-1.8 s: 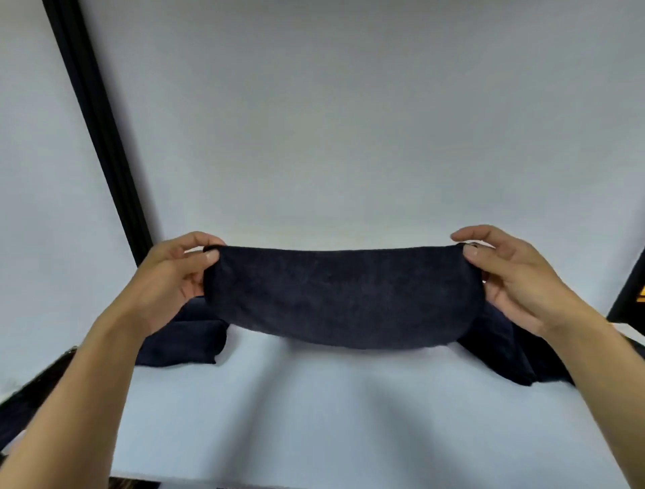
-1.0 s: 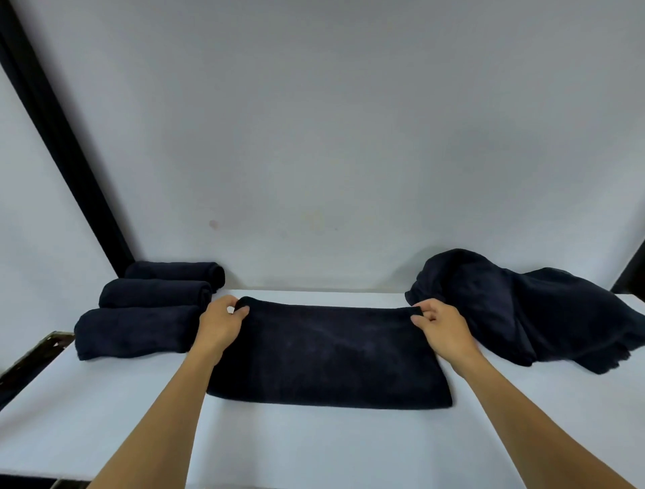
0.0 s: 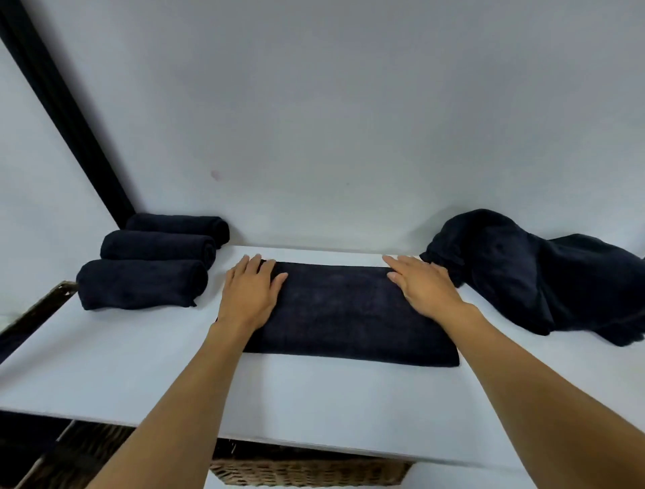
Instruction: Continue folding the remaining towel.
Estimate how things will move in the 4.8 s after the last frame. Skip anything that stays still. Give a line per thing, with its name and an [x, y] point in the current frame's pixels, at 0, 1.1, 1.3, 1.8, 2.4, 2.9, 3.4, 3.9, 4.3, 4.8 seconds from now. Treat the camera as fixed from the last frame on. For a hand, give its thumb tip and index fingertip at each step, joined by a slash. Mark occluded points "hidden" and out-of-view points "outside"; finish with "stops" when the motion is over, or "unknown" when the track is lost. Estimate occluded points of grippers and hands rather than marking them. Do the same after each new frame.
navy towel: [348, 314] [343, 349] [345, 355] [347, 353] [345, 338] [338, 330] [341, 321] [340, 305] [338, 296] [338, 289]
left hand: [283, 270]/[274, 260] [298, 456]/[310, 422] [289, 415]/[306, 393] [290, 397]/[302, 393] [288, 370]/[302, 359] [292, 353]/[300, 358] [310, 348]/[317, 332] [312, 327]/[314, 309] [315, 305]/[309, 303] [321, 291]/[318, 292]
right hand: [393, 271]/[385, 256] [376, 466]/[363, 401] [388, 438]/[375, 411] [414, 405]/[398, 404] [396, 370]/[387, 368] [375, 358]/[367, 356] [367, 381]/[363, 351] [367, 315]/[363, 318] [360, 315]/[352, 303] [348, 310]/[348, 285]

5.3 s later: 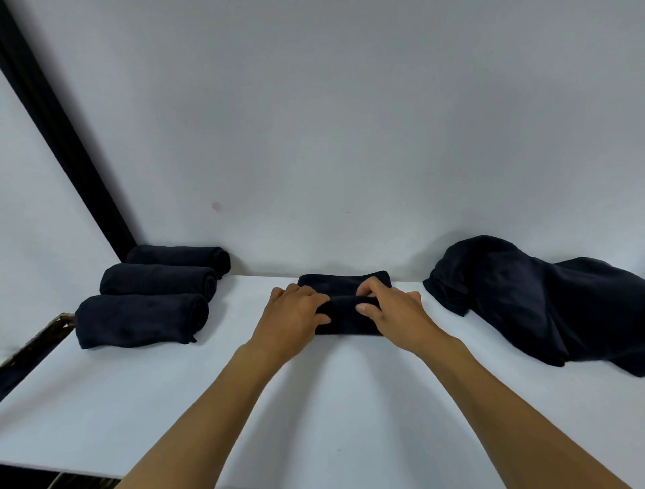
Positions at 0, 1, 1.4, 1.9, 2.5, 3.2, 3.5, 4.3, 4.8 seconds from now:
navy towel: [344, 310] [343, 241] [349, 241] [289, 285] outside outside outside outside outside
left hand: [324, 307]/[324, 301] [331, 273]/[328, 275] [334, 293]/[321, 276] [296, 314]/[300, 284] [93, 385]/[111, 338] [89, 388]/[102, 331] [151, 354]/[146, 306] [508, 344]/[511, 332] [544, 272]/[534, 263]
right hand: [360, 297]/[359, 293] [345, 285]/[346, 266] [341, 265]/[348, 269] [331, 314]/[328, 284] [108, 399]/[133, 342] [141, 359]/[143, 318] [165, 372]/[166, 327] [524, 335]/[518, 319] [540, 250]/[533, 240]

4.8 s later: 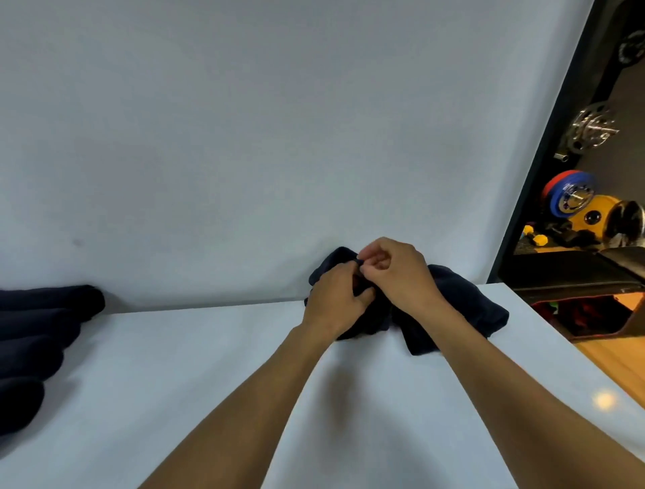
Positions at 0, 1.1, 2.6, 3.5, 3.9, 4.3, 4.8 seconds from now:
navy towel with white logo: [361, 292] [232, 272] [253, 272] outside [118, 162] [245, 375] [270, 392]
left hand: [373, 282]/[369, 275] [218, 91]/[213, 133] [144, 197]/[151, 205] unknown
right hand: [366, 263]/[360, 255] [256, 113]/[252, 120] [315, 91]/[311, 98] outside unknown

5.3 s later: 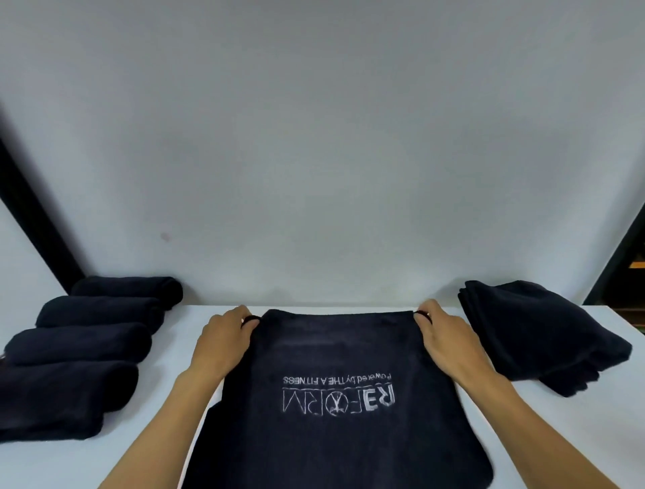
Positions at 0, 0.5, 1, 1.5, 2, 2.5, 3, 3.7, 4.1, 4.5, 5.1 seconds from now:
navy towel with white logo: [340, 403] [335, 390] [333, 386] [335, 384] [335, 387] [334, 386] [307, 295] [306, 301] [279, 220] [318, 410] [325, 387]
left hand: [252, 315]/[249, 324] [265, 316]/[257, 322] [276, 333]/[274, 326] [264, 318]/[271, 310] [266, 317]/[260, 323] [268, 297]/[266, 308] [174, 162]/[175, 155] [149, 135]/[146, 137] [92, 134]/[91, 143] [215, 355]/[214, 363] [230, 329]/[228, 333]
right hand: [419, 312]/[420, 318] [409, 313]/[409, 318] [397, 309]/[397, 317] [415, 310]/[411, 313] [415, 307]/[409, 310] [417, 309]/[414, 311] [476, 158]/[470, 156] [472, 107]/[461, 110] [503, 142]/[505, 135] [423, 347]/[413, 333] [414, 334]/[415, 324]

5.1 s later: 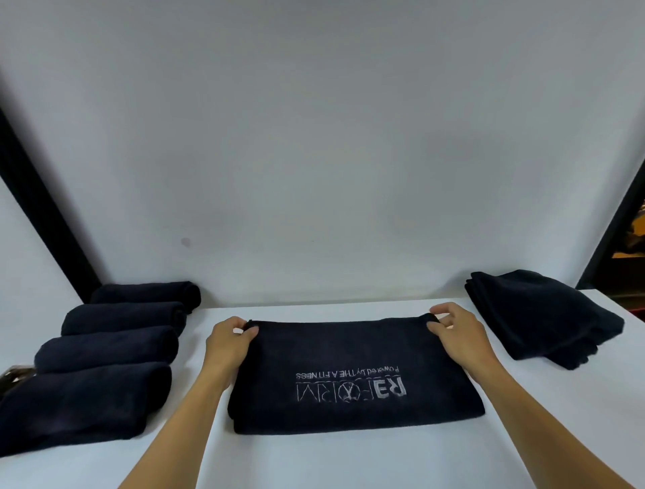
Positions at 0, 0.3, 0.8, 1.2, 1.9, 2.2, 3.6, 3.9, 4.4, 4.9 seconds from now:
navy towel with white logo: [351, 376] [352, 376] [344, 369] [343, 369] [342, 404] [344, 411] [357, 433] [351, 423] [352, 401] [352, 384]
left hand: [256, 327]/[254, 331] [270, 337]/[254, 350] [317, 330]/[307, 312] [288, 336]/[276, 324] [313, 389]/[311, 371] outside/[334, 488] [303, 453]/[306, 453] [300, 446]/[314, 443] [304, 411]/[318, 406] [328, 432]/[323, 405]
right hand: [430, 322]/[430, 313] [418, 323]/[426, 321] [367, 327]/[367, 309] [391, 324]/[382, 309] [391, 417]/[400, 406] outside/[388, 477] [412, 449]/[402, 443] [409, 450]/[399, 452] [399, 408]/[394, 409] [382, 391]/[375, 384]

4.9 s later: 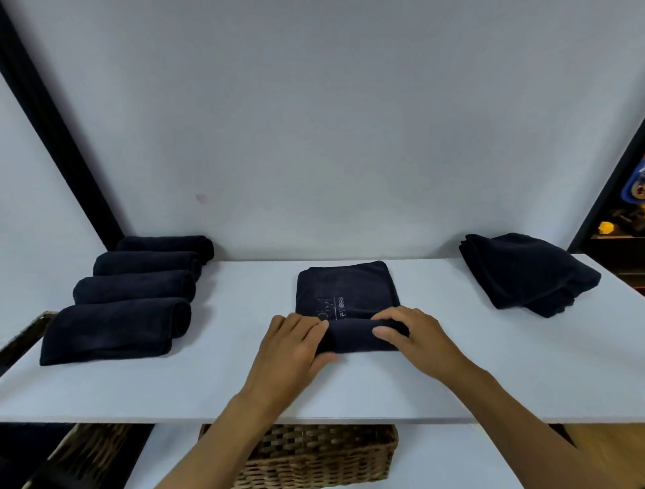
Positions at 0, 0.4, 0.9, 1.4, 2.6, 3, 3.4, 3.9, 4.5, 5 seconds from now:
navy towel with white logo: [349, 315] [345, 306] [342, 292] [342, 282] [294, 262] [252, 258] [262, 257] [246, 254] stops
navy towel: [528, 272] [528, 272] [528, 272] [528, 272] [528, 272] [528, 272] [528, 272] [528, 272] [522, 269] [526, 235]
left hand: [327, 357]/[323, 335] [328, 305]/[324, 312] [328, 280]/[316, 290] [330, 267]/[315, 274] [267, 272]/[268, 251] [203, 280]/[216, 261] [233, 269]/[232, 243] [405, 258]/[411, 250] [516, 286]/[513, 279] [568, 145]/[577, 140]
right hand: [375, 325]/[369, 320] [368, 326]/[363, 307] [362, 301]/[356, 282] [358, 268]/[354, 261] [305, 261]/[302, 239] [280, 265]/[274, 251] [278, 263]/[270, 246] [421, 261]/[415, 245] [518, 292]/[513, 282] [632, 124]/[627, 107]

